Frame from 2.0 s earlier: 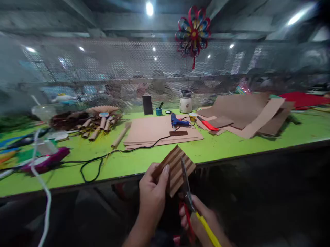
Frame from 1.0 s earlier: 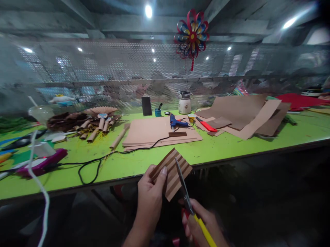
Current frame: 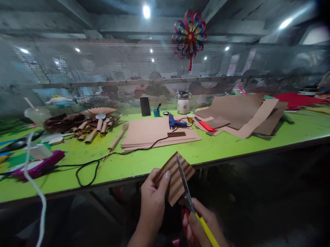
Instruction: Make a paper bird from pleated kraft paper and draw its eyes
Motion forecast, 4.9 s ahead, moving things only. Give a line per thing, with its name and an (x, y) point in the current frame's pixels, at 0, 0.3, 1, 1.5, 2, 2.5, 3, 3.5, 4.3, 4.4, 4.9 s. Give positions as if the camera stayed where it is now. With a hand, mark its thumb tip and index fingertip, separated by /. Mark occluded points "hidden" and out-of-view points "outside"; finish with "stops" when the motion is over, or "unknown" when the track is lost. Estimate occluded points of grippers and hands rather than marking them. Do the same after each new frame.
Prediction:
red and yellow handled scissors: (189, 202) (190, 203) (195, 206) (197, 207) (200, 205) (198, 205) (199, 204) (200, 204) (219, 135) (218, 133) (216, 135)
pleated kraft paper piece: (174, 178) (175, 179) (180, 184) (181, 186) (184, 189) (183, 190) (184, 192) (184, 193) (155, 149) (155, 140) (154, 128)
left hand: (171, 174)/(169, 175) (174, 174)/(171, 176) (178, 179)/(176, 185) (181, 181)/(178, 182) (184, 184)/(180, 179) (183, 185)/(178, 179) (185, 187)/(179, 182) (182, 187)/(174, 181) (157, 149)/(155, 153) (156, 141)/(154, 144) (151, 131)/(153, 130)
right hand: (186, 210)/(180, 209) (187, 211)/(179, 208) (190, 207)/(181, 210) (190, 208)/(180, 207) (193, 205)/(181, 204) (192, 207)/(181, 203) (194, 207)/(182, 200) (193, 205)/(184, 201) (220, 137)/(218, 132) (219, 135)/(218, 131) (177, 130)/(177, 130)

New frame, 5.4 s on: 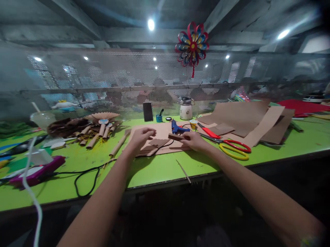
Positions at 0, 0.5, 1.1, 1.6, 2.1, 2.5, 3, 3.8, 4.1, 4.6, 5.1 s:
pleated kraft paper piece: (151, 146) (151, 146) (151, 146) (151, 146) (151, 146) (151, 146) (151, 146) (151, 146) (151, 146) (161, 142) (160, 142)
pleated kraft paper piece: (176, 138) (175, 141) (182, 166) (179, 167) (177, 177) (174, 179) (178, 184) (181, 189) (186, 186) (195, 183) (198, 181)
left hand: (156, 131)/(158, 132) (177, 142)/(177, 144) (182, 175)/(179, 169) (180, 179)/(179, 172) (182, 180)/(176, 165) (172, 172)/(172, 167) (168, 175)/(169, 184) (175, 185)/(176, 189) (166, 174)/(167, 186) (156, 147)/(160, 145) (157, 141)/(156, 142)
right hand: (181, 141)/(181, 142) (180, 145)/(177, 148) (187, 150)/(188, 156) (183, 150)/(185, 157) (186, 157)/(184, 156) (182, 186)/(185, 196) (191, 186)/(201, 203) (192, 182)/(190, 191) (198, 178)/(198, 190) (206, 178)/(206, 189) (209, 178)/(208, 187)

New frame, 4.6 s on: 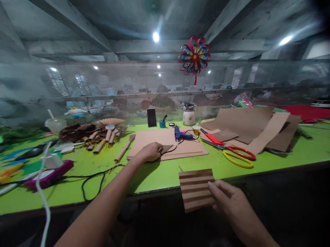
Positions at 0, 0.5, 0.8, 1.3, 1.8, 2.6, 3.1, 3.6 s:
pleated kraft paper piece: (164, 148) (164, 148) (156, 142) (156, 153) (158, 154) (157, 149) (155, 155) (155, 155)
pleated kraft paper piece: (197, 189) (200, 188) (205, 190) (209, 191) (207, 194) (200, 188) (193, 190) (196, 193)
left hand: (160, 153)/(163, 151) (161, 147)/(159, 148) (157, 149)/(157, 143) (155, 144)/(152, 144) (158, 154)/(159, 151) (166, 144)/(167, 147) (197, 194)/(198, 193) (200, 198)/(199, 207)
right hand: (209, 186)/(209, 197) (212, 185)/(211, 195) (217, 188)/(215, 198) (219, 190)/(219, 201) (217, 193)/(218, 204) (213, 185)/(214, 198) (207, 188)/(206, 200) (209, 189)/(211, 204)

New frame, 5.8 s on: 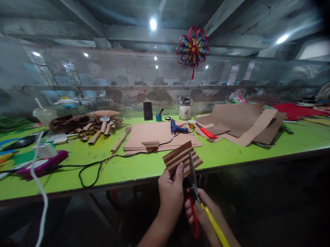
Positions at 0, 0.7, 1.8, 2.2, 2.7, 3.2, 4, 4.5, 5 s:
pleated kraft paper piece: (182, 160) (181, 162) (180, 161) (180, 162) (183, 166) (183, 171) (181, 176) (184, 180) (182, 181)
left hand: (183, 165)/(183, 161) (182, 166)/(182, 162) (183, 165)/(180, 159) (185, 166)/(183, 164) (189, 171)/(188, 167) (192, 177)/(192, 172) (179, 172)/(179, 171) (184, 172)/(182, 177) (183, 172)/(181, 173)
right hand: (192, 201)/(185, 194) (191, 202)/(185, 196) (190, 202)/(185, 200) (191, 203)/(185, 200) (192, 200)/(186, 200) (192, 202)/(187, 202) (190, 203)/(185, 202) (194, 203)/(185, 202) (195, 203)/(185, 209)

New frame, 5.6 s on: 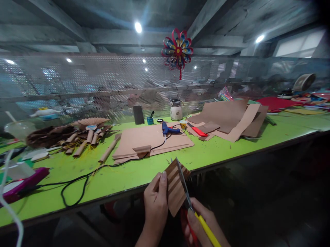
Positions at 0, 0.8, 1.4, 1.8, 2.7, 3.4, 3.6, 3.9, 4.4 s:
pleated kraft paper piece: (174, 186) (174, 186) (177, 192) (178, 191) (179, 193) stops
left hand: (169, 174)/(171, 185) (171, 174)/(174, 173) (174, 178)/(176, 175) (172, 179)/(173, 189) (174, 180)/(175, 192) (175, 181)/(176, 191) (174, 181)/(177, 190) (174, 180)/(177, 180) (174, 179)/(178, 177)

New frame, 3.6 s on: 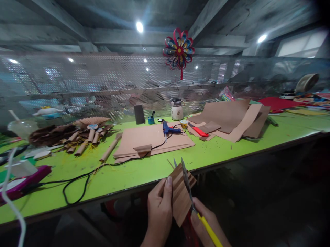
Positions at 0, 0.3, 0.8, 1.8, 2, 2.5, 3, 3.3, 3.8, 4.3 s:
red and yellow handled scissors: (193, 206) (193, 206) (193, 207) hidden hidden hidden (194, 206) (213, 176) (206, 137) (202, 138)
pleated kraft paper piece: (180, 193) (180, 193) (179, 194) (180, 193) (180, 194) (180, 195) (180, 196) (175, 195) (171, 169) (174, 147)
left hand: (175, 180)/(178, 189) (174, 179)/(178, 179) (175, 178)/(178, 177) (175, 179)/(178, 175) (175, 180)/(179, 177) (174, 180)/(179, 177) (175, 180)/(179, 179) (175, 180)/(177, 178) (169, 164)/(170, 166) (175, 146)/(177, 146)

